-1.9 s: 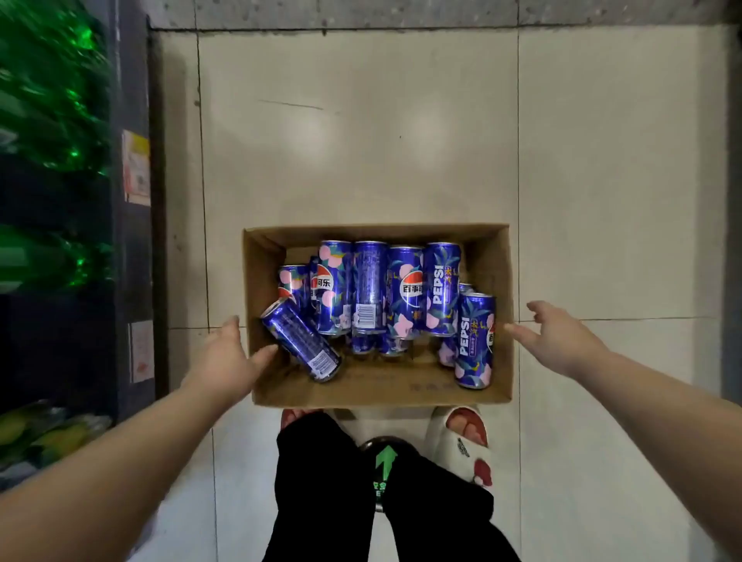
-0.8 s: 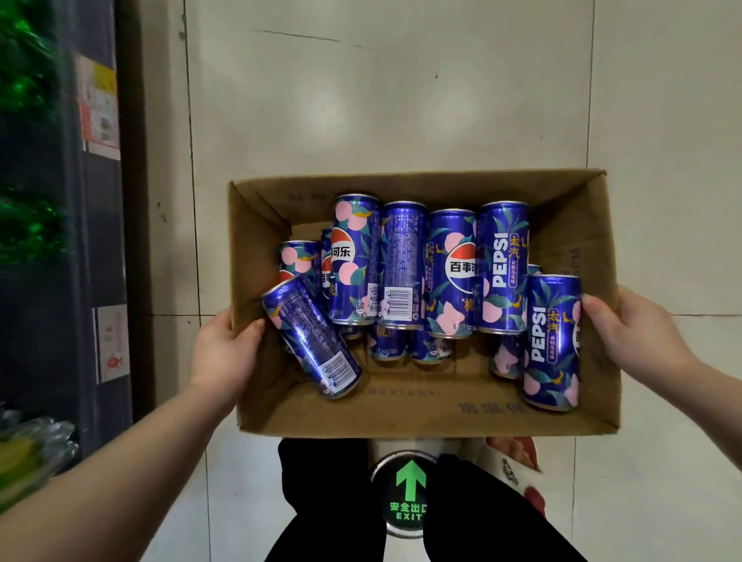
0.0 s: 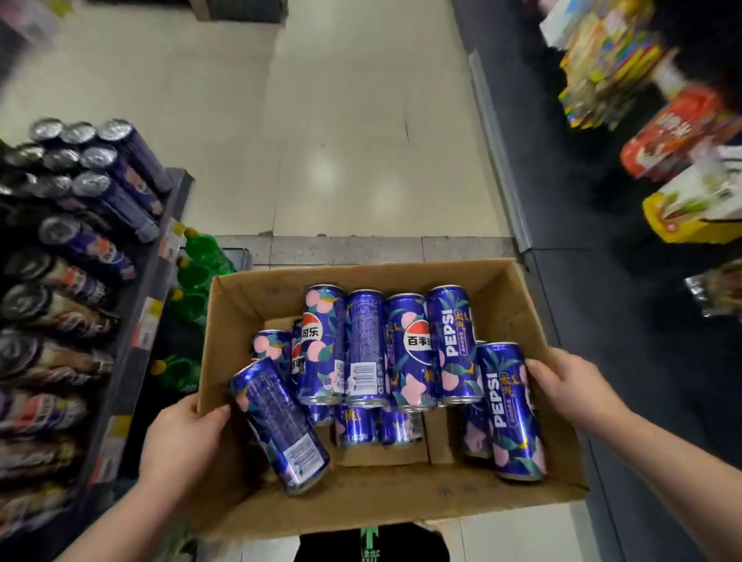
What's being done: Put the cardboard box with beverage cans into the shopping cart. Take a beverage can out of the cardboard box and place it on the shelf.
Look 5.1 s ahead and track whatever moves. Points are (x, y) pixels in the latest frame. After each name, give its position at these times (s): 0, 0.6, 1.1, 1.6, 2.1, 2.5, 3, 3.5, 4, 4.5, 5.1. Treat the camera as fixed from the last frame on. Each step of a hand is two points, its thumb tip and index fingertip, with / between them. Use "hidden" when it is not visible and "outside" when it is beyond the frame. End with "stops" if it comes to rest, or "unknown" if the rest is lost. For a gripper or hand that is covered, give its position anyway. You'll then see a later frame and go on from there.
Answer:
open brown cardboard box: (380, 396) outside hidden hidden hidden hidden hidden hidden outside outside outside
blue peach-print Pepsi can: (279, 425) outside hidden hidden hidden hidden hidden hidden outside outside outside
blue peach-print Pepsi can: (454, 344) outside hidden hidden hidden hidden hidden hidden outside outside outside
blue peach-print Pepsi can: (410, 351) outside hidden hidden hidden hidden hidden hidden outside outside outside
blue peach-print Pepsi can: (322, 344) outside hidden hidden hidden hidden hidden hidden outside outside outside
left hand: (229, 402)/(228, 404) outside unknown
right hand: (524, 357)/(527, 365) outside unknown

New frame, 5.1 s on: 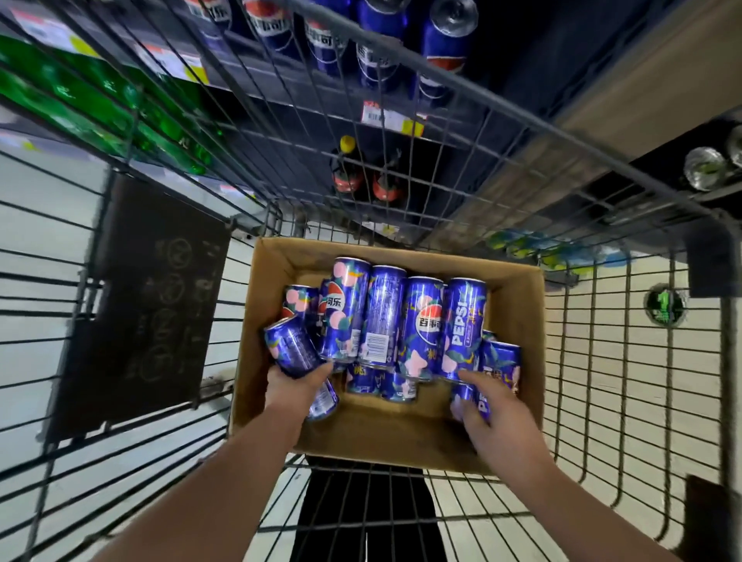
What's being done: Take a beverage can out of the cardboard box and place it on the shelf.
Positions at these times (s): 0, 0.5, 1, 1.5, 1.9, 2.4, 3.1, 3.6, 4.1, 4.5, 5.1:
blue peach-print Pepsi can: (300, 367) (292, 355) (308, 368) hidden hidden hidden hidden hidden hidden hidden hidden
blue peach-print Pepsi can: (461, 329) (463, 330) (487, 335) hidden hidden hidden hidden hidden hidden hidden hidden
left hand: (335, 362)/(295, 365) (317, 349)/(299, 334) (344, 365)/(320, 338) unknown
right hand: (458, 397)/(456, 367) (440, 319)/(479, 298) (454, 308)/(504, 270) unknown

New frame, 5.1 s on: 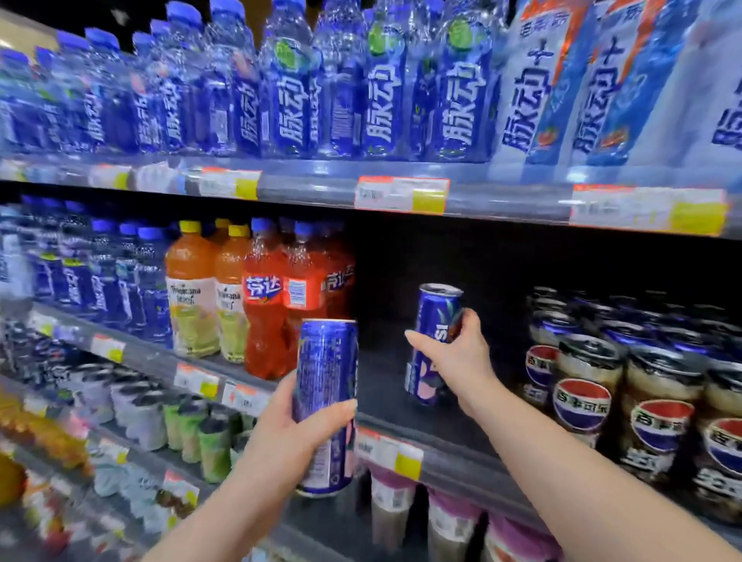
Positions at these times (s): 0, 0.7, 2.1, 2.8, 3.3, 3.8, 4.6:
blue peach-print Pepsi can: (326, 407) (312, 345) (360, 329) (412, 332) (423, 323) stops
blue peach-print Pepsi can: (432, 343) (399, 317) (385, 304) stops
left hand: (355, 412)/(341, 369) (333, 361)/(342, 332) (386, 353)/(377, 317) (426, 367)/(409, 324) (396, 397)/(390, 364) stops
right hand: (406, 333)/(440, 312) (378, 329)/(416, 306) (402, 336)/(428, 316) (411, 371)/(429, 324) (407, 356)/(435, 329) (412, 358)/(439, 327) (409, 355)/(432, 325)

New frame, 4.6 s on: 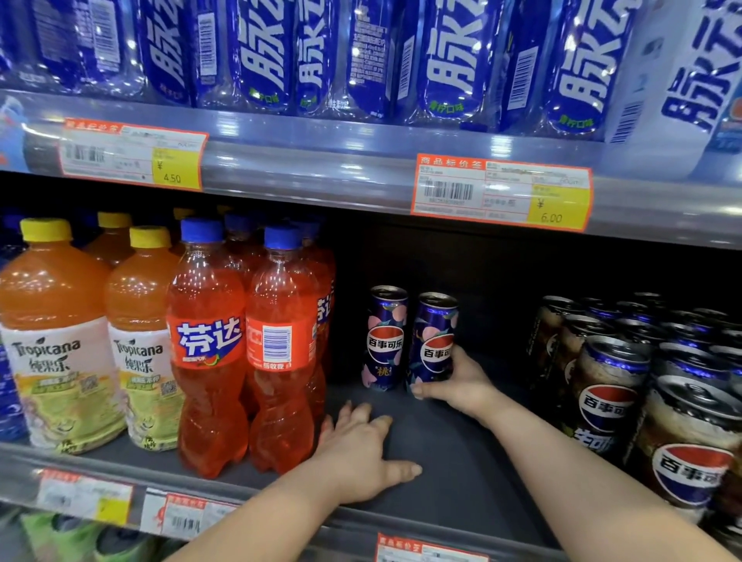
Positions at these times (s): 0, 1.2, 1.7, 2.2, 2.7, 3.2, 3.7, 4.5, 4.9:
left hand: (417, 462)/(390, 408) outside/(623, 561) unknown
right hand: (412, 393)/(430, 347) outside unknown

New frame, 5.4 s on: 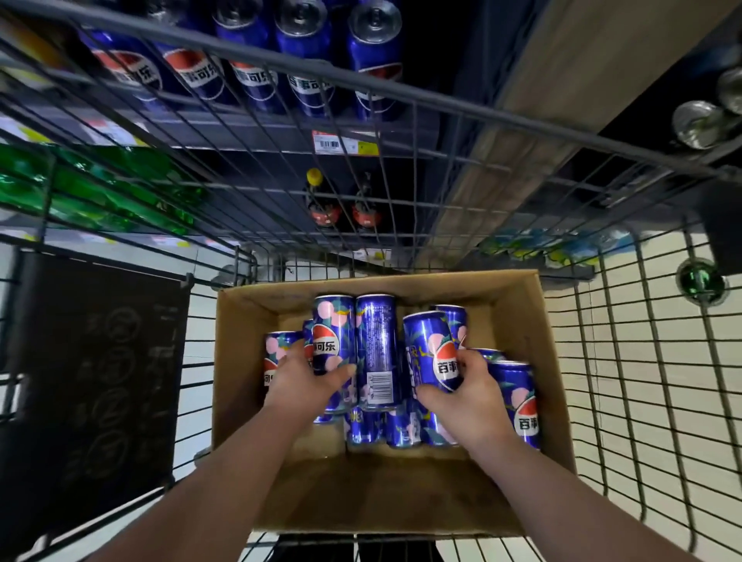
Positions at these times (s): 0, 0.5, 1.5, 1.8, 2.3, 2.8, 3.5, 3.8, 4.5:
blue peach-print Pepsi can: (435, 365) (430, 392) hidden hidden hidden hidden hidden hidden hidden
blue peach-print Pepsi can: (334, 351) (323, 366) hidden hidden hidden hidden hidden hidden hidden
left hand: (353, 365)/(323, 350) (346, 377)/(314, 363) unknown
right hand: (416, 390)/(441, 357) (397, 408)/(434, 365) unknown

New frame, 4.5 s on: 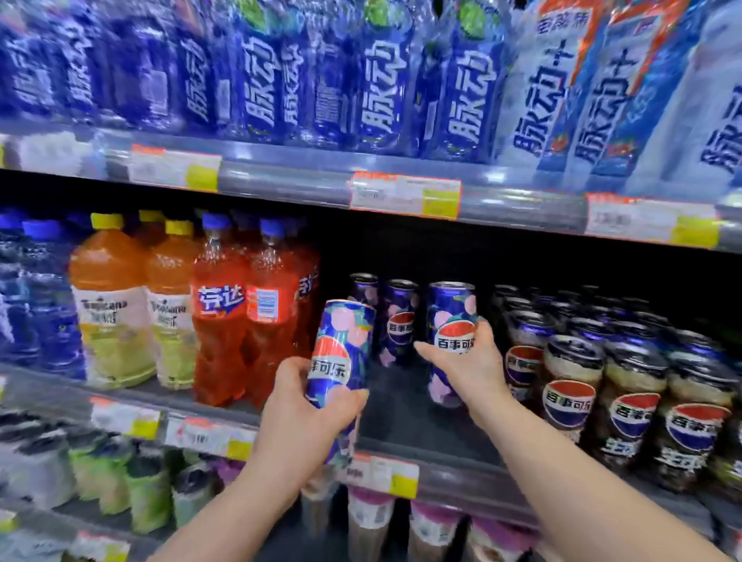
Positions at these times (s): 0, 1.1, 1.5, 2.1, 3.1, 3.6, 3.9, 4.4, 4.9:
blue peach-print Pepsi can: (450, 343) (437, 330) (437, 328) (437, 328) (437, 328) (437, 328) (437, 328) hidden hidden
blue peach-print Pepsi can: (337, 380) (342, 345) (348, 334) (350, 332) (349, 328) (337, 334) hidden hidden hidden
left hand: (369, 392)/(328, 377) (366, 358)/(336, 338) (374, 352)/(341, 322) (376, 386)/(331, 328) (358, 393)/(333, 359) (428, 488)/(429, 446) outside unknown
right hand: (416, 345)/(451, 317) (416, 355)/(441, 329) (420, 356)/(461, 321) (340, 362)/(365, 334) (339, 354)/(363, 329) (449, 466)/(473, 433) outside unknown

